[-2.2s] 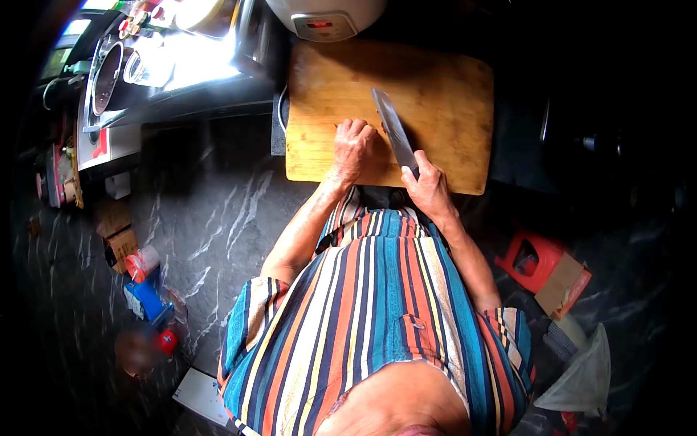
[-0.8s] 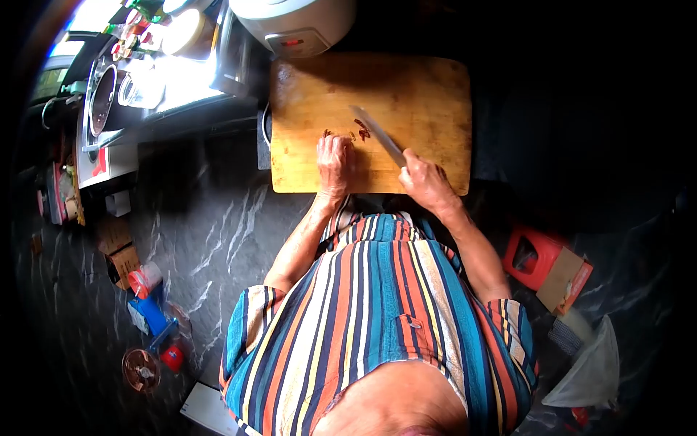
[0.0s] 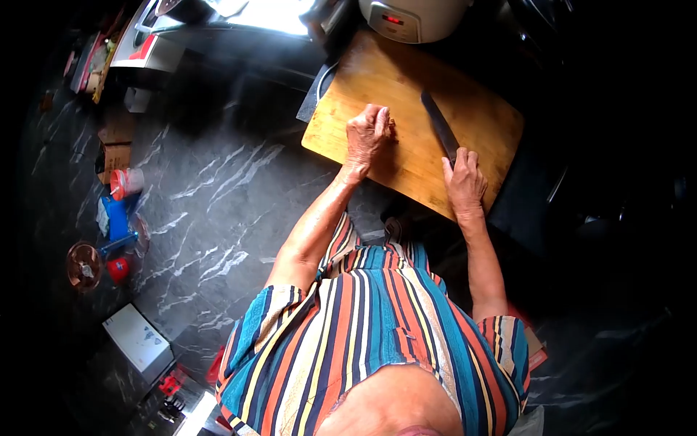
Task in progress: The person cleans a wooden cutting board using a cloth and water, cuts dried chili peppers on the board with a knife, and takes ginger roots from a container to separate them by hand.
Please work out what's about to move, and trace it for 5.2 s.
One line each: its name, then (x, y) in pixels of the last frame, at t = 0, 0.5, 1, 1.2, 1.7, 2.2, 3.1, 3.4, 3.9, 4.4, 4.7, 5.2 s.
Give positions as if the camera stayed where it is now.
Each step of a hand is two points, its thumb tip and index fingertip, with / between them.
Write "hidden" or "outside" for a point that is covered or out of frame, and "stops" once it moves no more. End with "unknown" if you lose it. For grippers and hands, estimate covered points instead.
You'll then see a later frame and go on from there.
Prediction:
kitchen knife: (440, 125) (330, 148) (330, 148) hidden hidden hidden hidden hidden hidden hidden hidden hidden
left hand: (387, 109)/(383, 113) (252, 151)/(256, 149) (68, 200)/(61, 201) (66, 194)/(62, 193) (81, 176)/(78, 177) (80, 152)/(77, 152) (71, 133)/(72, 130) (64, 117)/(65, 114) (54, 110)/(55, 107) (55, 110)/(54, 108) (54, 115)/(55, 114) (69, 98)/(67, 92)
right hand: (447, 159)/(460, 153) (373, 164)/(377, 159) (110, 220)/(117, 215) (92, 219)/(98, 224) (87, 155)/(86, 158) (94, 136)/(93, 138) (86, 104)/(85, 106) (72, 113)/(73, 115) (68, 108)/(68, 111) (67, 113)/(67, 116) (66, 113)/(65, 116) (86, 67)/(86, 62)

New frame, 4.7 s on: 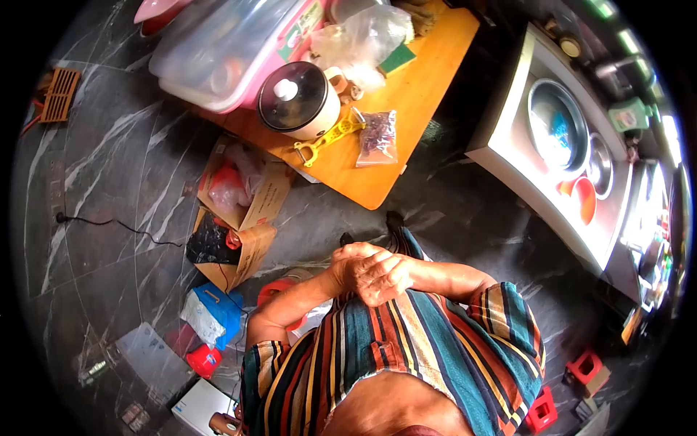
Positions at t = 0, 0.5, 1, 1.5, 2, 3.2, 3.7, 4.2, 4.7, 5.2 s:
crumpled clear plastic bag: (365, 41) (365, 39) (369, 41) (369, 41) (388, 45) (423, 84) stops
round steel plate: (351, 7) (351, 7) (351, 7) (351, 7) (351, 7) (351, 7) (358, 25) (357, 26) (330, 15) outside
left hand: (403, 284)/(399, 277) (346, 177)/(348, 150) (319, 173)/(312, 148) (293, 191)/(287, 181) (267, 155)/(264, 145) (247, 143)/(246, 135) (248, 127)/(246, 119) (264, 119)/(265, 113) (304, 121)/(304, 114) (307, 137)/(308, 131)
right hand: (361, 240)/(359, 249) (375, 86)/(369, 67) (344, 112)/(347, 108) (378, 56)/(368, 60) (368, 65)/(378, 68) (318, 54)/(329, 43) (366, 29)/(379, 41) (373, 34)/(368, 44) (334, 23)/(337, 23) outside

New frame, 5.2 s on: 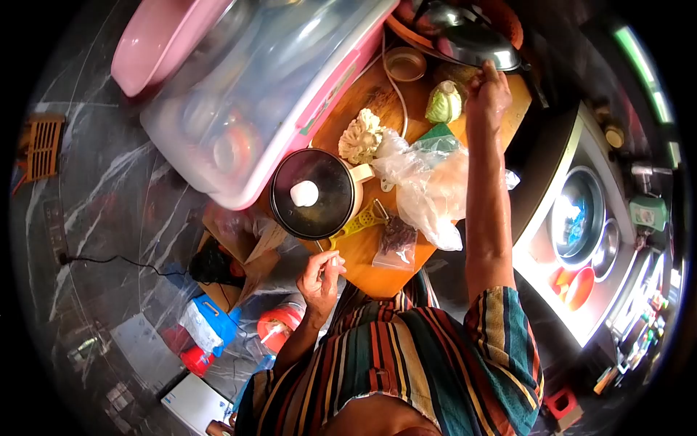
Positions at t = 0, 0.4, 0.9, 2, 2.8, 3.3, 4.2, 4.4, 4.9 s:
round steel plate: (479, 48) (465, 44) (465, 44) hidden hidden hidden hidden hidden hidden
white foam box: hidden hidden (254, 243) (311, 193) (338, 230) stops
small bulb with long dry stalk: hidden hidden hidden hidden hidden (344, 226) (288, 329) (292, 337) (343, 280)
left hand: (335, 263)/(336, 255) (328, 280)/(328, 273) (305, 297)/(319, 297) (336, 328)/(333, 327) (336, 328)/(332, 327) (336, 326)/(333, 326) (288, 335)/(286, 328) (292, 343)/(291, 337) (333, 332)/(333, 332)
right hand: (482, 61)/(477, 66) (427, 129)/(424, 143) (308, 320)/(303, 308) (320, 226)/(318, 213) (338, 232)/(341, 223) (342, 235)/(345, 227) (287, 325)/(289, 325) (288, 336)/(292, 337) (339, 277)/(345, 278)

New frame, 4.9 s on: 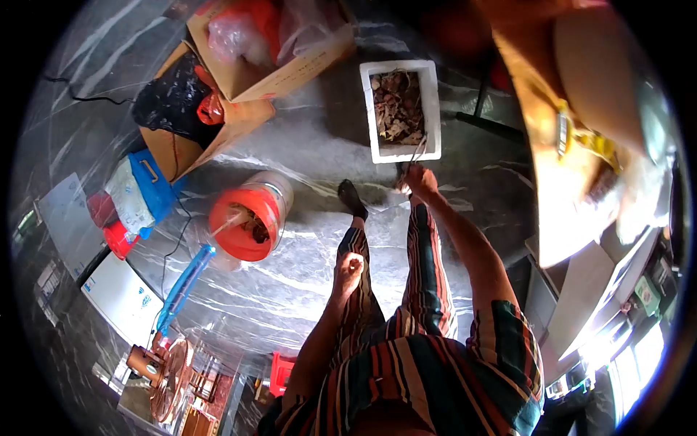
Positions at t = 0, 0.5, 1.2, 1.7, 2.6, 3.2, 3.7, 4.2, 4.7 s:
large knobby ginger cluster: (401, 131) (401, 131) (393, 140) (398, 125) (416, 207) (410, 205) (424, 178) (455, 169) (445, 177)
left hand: (362, 261)/(360, 261) (368, 241)/(366, 241) (365, 229)/(363, 227) (364, 224)/(362, 220) (422, 255)/(417, 254) (444, 284)/(434, 273) (445, 255)/(428, 261) (446, 244)/(440, 244) (455, 247)/(439, 242)
right hand: (404, 175)/(407, 181) (404, 114)/(408, 106) (392, 132)/(387, 126) (403, 132)/(402, 120) (467, 244)/(467, 224) (463, 249)/(472, 249) (470, 217)/(476, 222) (490, 257)/(509, 257) (483, 268)/(496, 268)

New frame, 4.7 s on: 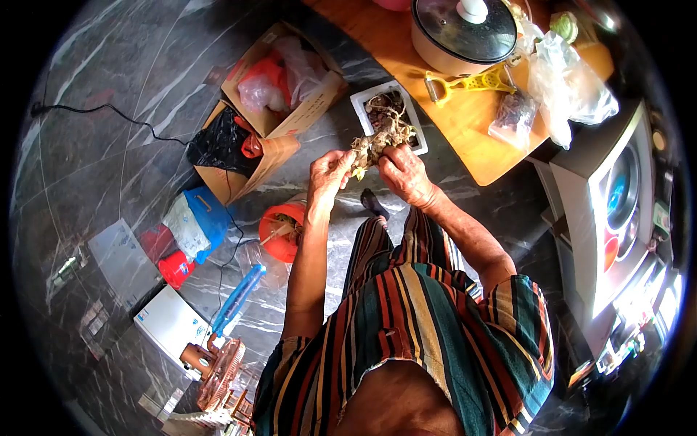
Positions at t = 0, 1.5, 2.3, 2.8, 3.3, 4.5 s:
large knobby ginger cluster: (380, 143) (364, 146) (333, 170) hidden hidden hidden
small ginger piece with stringy root: hidden hidden (386, 143) (395, 146) (383, 158) (396, 161)
left hand: (351, 153)/(353, 159) (353, 156)/(352, 162) (327, 176)/(323, 179) (360, 145)/(360, 145) (384, 148)/(379, 154) (389, 161)/(386, 157)
right hand: (386, 170)/(381, 161) (384, 132)/(393, 140) (393, 151)/(398, 143) (403, 149)/(392, 152) (384, 166)/(383, 166) (409, 141)/(411, 175)

